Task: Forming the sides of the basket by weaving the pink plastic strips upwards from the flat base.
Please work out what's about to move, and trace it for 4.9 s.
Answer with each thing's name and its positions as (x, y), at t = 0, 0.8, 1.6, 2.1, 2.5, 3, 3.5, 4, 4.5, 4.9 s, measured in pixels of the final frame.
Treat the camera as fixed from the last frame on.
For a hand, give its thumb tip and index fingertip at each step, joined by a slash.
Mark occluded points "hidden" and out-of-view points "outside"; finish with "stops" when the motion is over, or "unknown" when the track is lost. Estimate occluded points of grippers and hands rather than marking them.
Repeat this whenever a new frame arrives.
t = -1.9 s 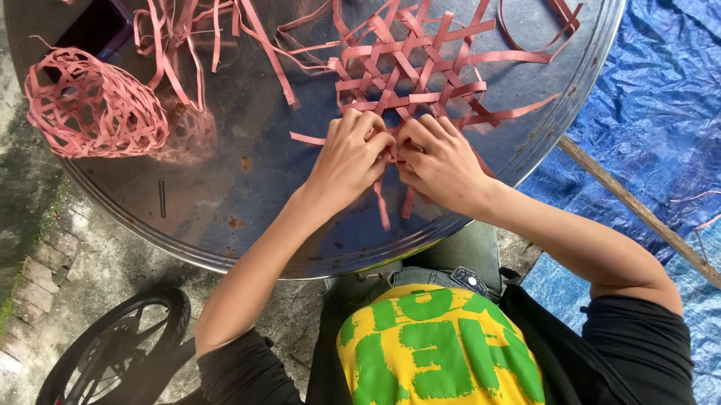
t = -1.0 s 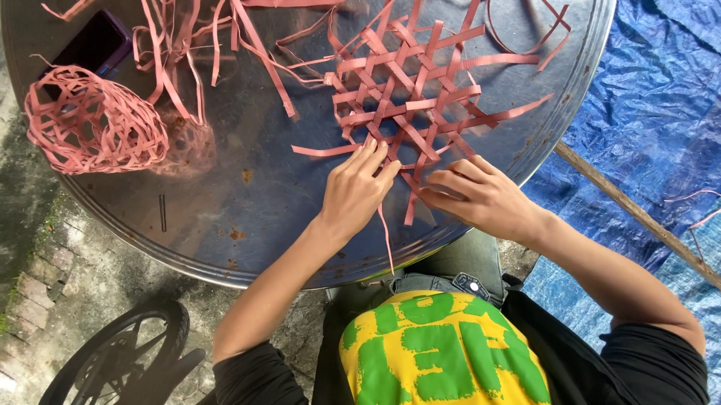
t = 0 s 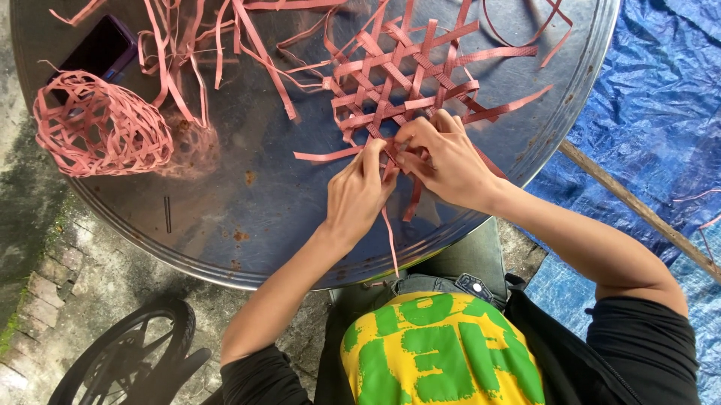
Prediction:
left hand: (393, 167)/(384, 144) (390, 169)/(378, 139) (393, 171)/(381, 136) (396, 174)/(384, 137) (396, 168)/(388, 141) (397, 167)/(388, 142) (393, 167)/(387, 146) (396, 166)/(391, 147) (397, 172)/(391, 149) (400, 180)/(391, 149)
right hand: (398, 155)/(398, 142) (399, 167)/(393, 155) (401, 168)/(394, 158) (399, 162)/(396, 152) (400, 165)/(396, 151) (420, 170)/(414, 168) (405, 162)/(409, 167) (418, 158)/(411, 157) (412, 158)/(417, 164) (410, 156)/(414, 164)

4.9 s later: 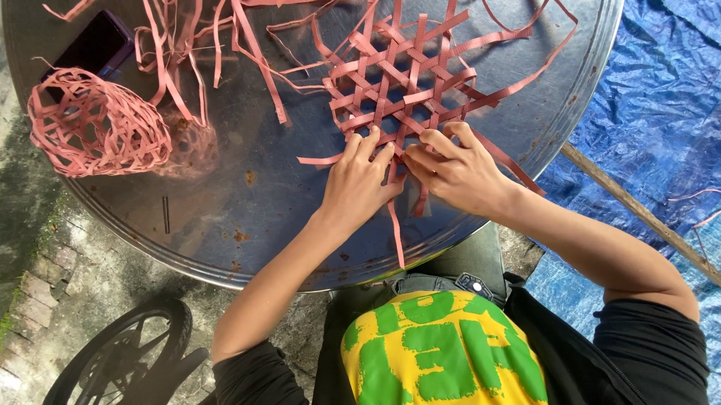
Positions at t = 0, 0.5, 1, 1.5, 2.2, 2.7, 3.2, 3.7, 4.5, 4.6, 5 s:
left hand: (400, 178)/(391, 146) (400, 178)/(391, 143) (400, 175)/(383, 130) (401, 173)/(386, 124) (398, 176)/(381, 130) (399, 171)/(375, 123) (403, 165)/(376, 121) (411, 162)/(378, 134) (411, 155)/(379, 139) stops
right hand: (411, 153)/(414, 161) (409, 157)/(411, 161) (405, 159)/(409, 160) (422, 156)/(411, 141) (404, 156)/(409, 155) (412, 156)/(410, 151) (441, 150)/(441, 150) (433, 143)/(437, 135) (440, 142)/(438, 143) (439, 144)/(436, 139) (437, 151)/(432, 150)

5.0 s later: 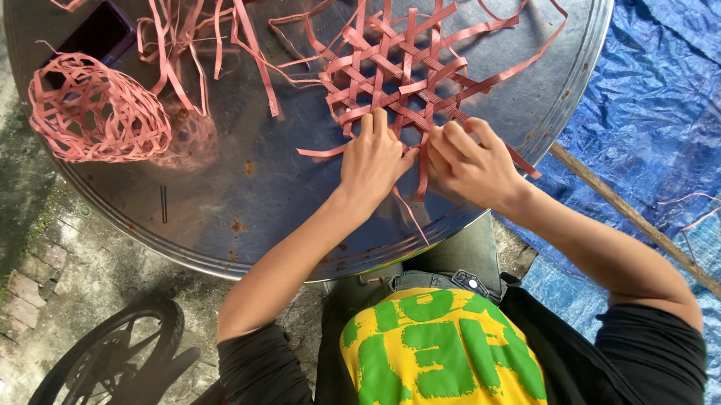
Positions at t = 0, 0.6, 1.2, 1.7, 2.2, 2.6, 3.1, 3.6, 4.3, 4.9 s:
flat pink woven lattice basket base: (393, 78) (393, 78) (388, 77) (390, 77) (389, 77) (396, 87) (381, 103) (372, 107) (387, 97) (96, 33)
left hand: (414, 152)/(380, 134) (412, 152)/(378, 138) (414, 151)/(380, 143) (380, 133)/(380, 132) (374, 144)/(383, 127) (343, 143)/(360, 120) (305, 181)/(307, 161) (365, 209)/(358, 169) (341, 171)/(361, 138) (66, 118)/(32, 90)
right hand: (436, 144)/(431, 144) (439, 136)/(433, 138) (432, 135)/(440, 121) (434, 134)/(441, 122) (435, 142)/(436, 110) (484, 154)/(490, 121) (476, 154)/(483, 134) (458, 162)/(454, 150) (471, 195)/(469, 165) (491, 182)/(501, 141)

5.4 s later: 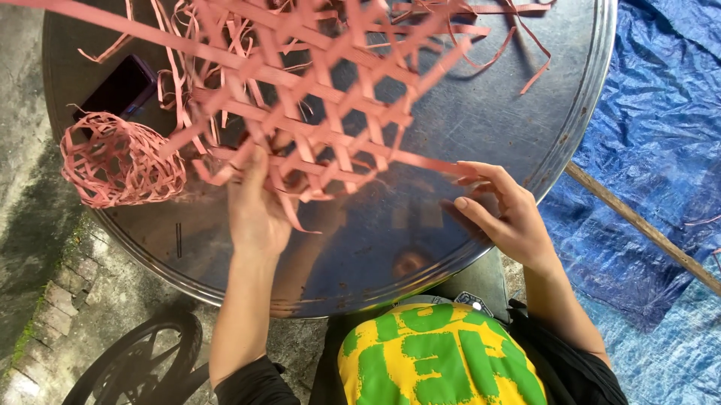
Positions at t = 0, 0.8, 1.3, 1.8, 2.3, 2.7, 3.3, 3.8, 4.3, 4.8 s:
flat pink woven lattice basket base: (310, 96) (376, 150) (347, 130) (364, 137) (359, 131) (368, 134) (378, 138) stops
left hand: (261, 146)/(267, 131) (332, 192)/(341, 176) (307, 176)/(316, 152) (323, 186)/(317, 159) (364, 198)/(354, 169) (370, 196)/(354, 162) (369, 208)/(351, 166) (365, 217)/(323, 171) (365, 219)/(341, 176) (370, 218)/(338, 170)
right hand: (458, 202)/(461, 166) (471, 221)/(459, 224) (437, 210)/(426, 195) (425, 222)/(422, 225) (424, 205)/(451, 193) (441, 222)/(461, 227) (436, 226)/(429, 225) (417, 214)/(430, 217) (415, 219)/(430, 225) (418, 216)/(433, 226)

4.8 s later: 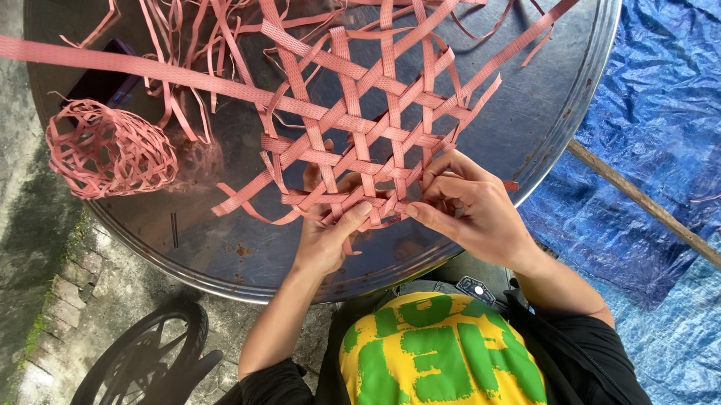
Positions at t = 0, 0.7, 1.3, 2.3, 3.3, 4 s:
flat pink woven lattice basket base: (364, 126) (363, 134) (365, 133) (339, 134) (337, 134) (344, 144)
left hand: (363, 207)/(329, 158) (365, 214)/(330, 163) (371, 213)/(346, 173) (355, 216)/(333, 181) (349, 211)/(326, 178) (365, 216)/(346, 177)
right hand: (411, 204)/(427, 214) (408, 215)/(424, 222) (398, 199)/(411, 203) (419, 202)/(411, 206) (451, 206)/(441, 180) (437, 203)/(442, 199)

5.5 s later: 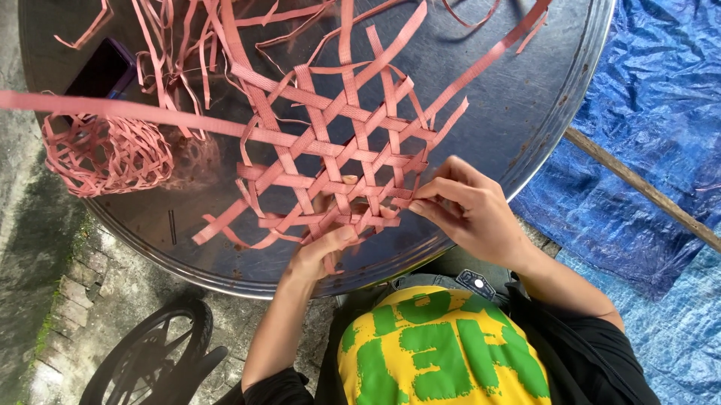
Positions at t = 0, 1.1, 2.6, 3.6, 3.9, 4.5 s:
flat pink woven lattice basket base: (335, 155) (339, 160) (344, 166) (362, 168) (361, 159) (349, 158)
left hand: (344, 231)/(348, 187) (337, 247)/(336, 217) (353, 234)/(351, 204) (376, 234)/(375, 202) (375, 221)/(372, 195) (368, 222)/(365, 191)
right hand: (412, 199)/(412, 199) (413, 208)/(417, 211) (410, 201)/(415, 201) (417, 200)/(429, 220) (427, 197)/(434, 214) (445, 198)/(424, 197)

